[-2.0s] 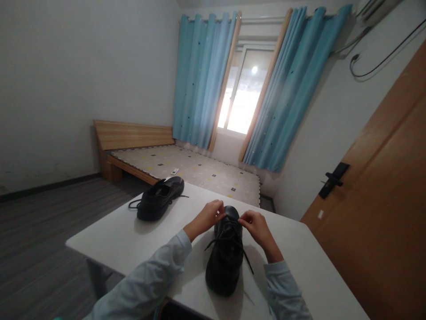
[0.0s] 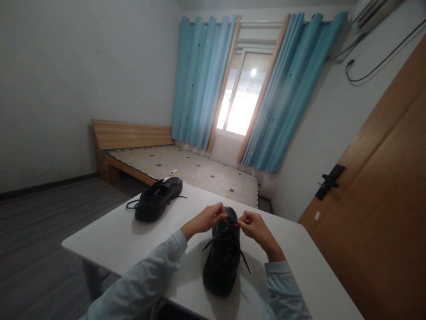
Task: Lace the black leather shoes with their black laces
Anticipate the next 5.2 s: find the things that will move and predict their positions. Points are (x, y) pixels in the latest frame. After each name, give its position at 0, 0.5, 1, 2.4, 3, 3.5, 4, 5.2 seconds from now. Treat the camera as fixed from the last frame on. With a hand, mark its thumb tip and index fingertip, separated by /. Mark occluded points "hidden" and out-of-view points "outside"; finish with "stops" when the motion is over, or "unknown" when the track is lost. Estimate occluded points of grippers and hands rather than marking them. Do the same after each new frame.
left hand: (227, 216)/(224, 218) (231, 222)/(228, 220) (227, 216)/(225, 218) (221, 214)/(218, 217) (224, 213)/(224, 212) (233, 224)/(228, 221) (229, 218)/(224, 220) (218, 220)/(220, 222)

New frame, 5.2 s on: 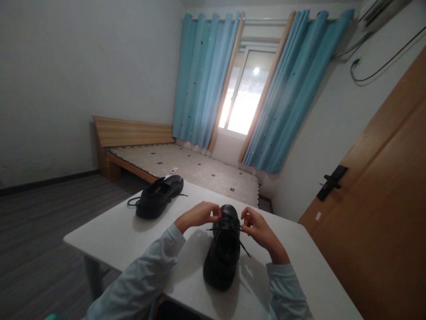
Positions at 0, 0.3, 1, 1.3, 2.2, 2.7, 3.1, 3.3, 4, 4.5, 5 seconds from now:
black threaded shoelace: (227, 225) (227, 225) (227, 226) (227, 226) (229, 226) (229, 227) (231, 223) (232, 222) (234, 218) (234, 218) (234, 214)
left hand: (218, 219)/(220, 220) (215, 221)/(217, 222) (211, 224)/(213, 225) (212, 224)/(213, 226) (214, 235)/(215, 232) (224, 221)/(219, 222) (227, 217)/(223, 219) (229, 213)/(226, 217) (234, 224)/(233, 222) (234, 227)/(233, 224) (229, 223)/(231, 221)
right hand: (241, 227)/(242, 220) (243, 231)/(241, 227) (243, 235)/(242, 231) (243, 235)/(242, 232) (242, 248)/(234, 239) (242, 246)/(238, 242) (242, 236)/(243, 233) (242, 227)/(243, 226) (237, 217)/(240, 215) (237, 214)/(240, 213) (237, 212)/(241, 211)

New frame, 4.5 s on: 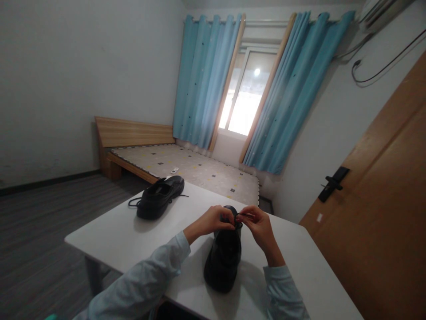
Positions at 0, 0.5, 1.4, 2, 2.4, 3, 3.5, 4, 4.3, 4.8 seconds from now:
black threaded shoelace: (236, 220) (235, 216) (234, 219) (234, 220) (235, 216) (234, 216) (231, 223) stops
left hand: (236, 230)/(235, 226) (231, 225)/(232, 223) (228, 221)/(232, 219) (228, 210)/(228, 212) (226, 198)/(226, 205) (220, 194)/(220, 201) (218, 191)/(216, 198) (219, 198)/(213, 205) (218, 201)/(211, 206) (222, 204)/(219, 208)
right hand: (238, 217)/(241, 215) (239, 214)/(242, 214) (240, 216)/(243, 217) (247, 218)/(250, 219) (255, 214)/(257, 217) (259, 208)/(256, 217) (257, 210)/(258, 220) (252, 221)/(256, 226) (251, 224)/(255, 228) (256, 214)/(258, 218)

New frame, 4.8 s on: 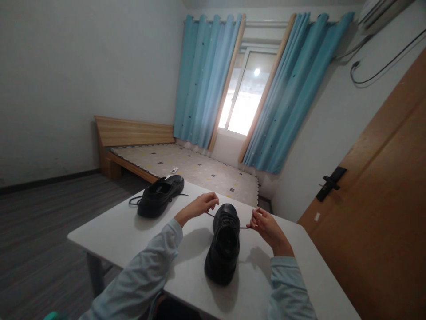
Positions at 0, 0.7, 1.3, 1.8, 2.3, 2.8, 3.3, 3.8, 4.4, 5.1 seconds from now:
left hand: (220, 201)/(217, 205) (225, 223)/(224, 218) (227, 221)/(224, 218) (226, 221)/(223, 220) (218, 220)/(221, 220) (221, 214)/(223, 218) (226, 214)/(226, 214) stops
right hand: (251, 211)/(254, 215) (231, 231)/(236, 231) (235, 229)/(237, 241) (234, 222)/(225, 221) (234, 222)/(225, 218) (236, 222)/(227, 217) (231, 219)/(225, 219) (230, 219)/(222, 217) (230, 219)/(224, 218) (230, 216)/(230, 219)

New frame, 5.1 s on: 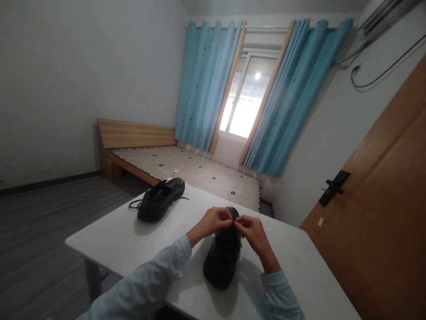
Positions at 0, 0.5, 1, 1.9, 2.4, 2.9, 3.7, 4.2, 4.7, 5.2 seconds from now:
black leather shoe: (223, 249) (223, 249) (223, 249) (223, 249) (223, 249) (223, 249) (223, 249) (228, 249) (228, 249) (261, 240)
black threaded shoelace: (233, 223) (233, 224) (233, 226) (234, 227) (233, 230) (233, 231) (233, 229) (233, 229) (233, 229) (263, 223)
left hand: (231, 222)/(232, 223) (228, 223)/(229, 223) (226, 223)/(225, 226) (231, 224)/(225, 227) (226, 229)/(222, 231) (226, 229)/(220, 230) (224, 216)/(218, 221) (221, 220)/(218, 222) (219, 221)/(217, 222) (216, 221)/(216, 222)
right hand: (234, 223)/(233, 225) (238, 226)/(238, 228) (241, 229)/(242, 233) (238, 230)/(244, 235) (243, 238)/(248, 241) (243, 240)/(247, 243) (250, 217)/(251, 220) (213, 265)/(221, 258) (219, 259)/(221, 260) (264, 234)/(263, 230)

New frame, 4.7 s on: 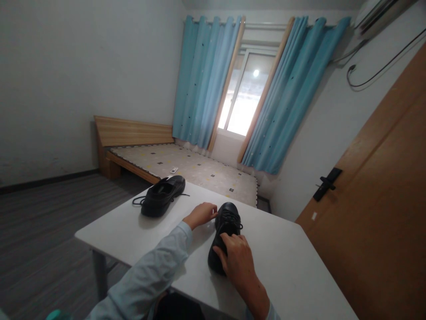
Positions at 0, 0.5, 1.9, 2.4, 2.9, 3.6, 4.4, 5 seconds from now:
black leather shoe: (225, 236) (254, 229) (291, 235) (290, 235) (296, 240) stops
black leather shoe: (162, 196) (162, 196) (162, 196) (162, 196) (162, 195) (173, 191) (228, 224) (231, 233)
black threaded shoelace: (230, 221) (257, 215) (298, 227) stops
left hand: (217, 214)/(216, 215) (215, 215)/(214, 215) (212, 214)/(212, 216) (183, 203)/(185, 194) (158, 204)/(164, 192) (174, 195)/(182, 191) (234, 246)/(239, 238) (244, 257)/(247, 250)
right hand: (218, 246)/(219, 246) (257, 224)/(257, 221) (296, 239)/(295, 235) (295, 239)/(295, 237) (258, 221)/(255, 218) (236, 227)/(231, 225) (247, 224)/(242, 224) (250, 218)/(247, 219)

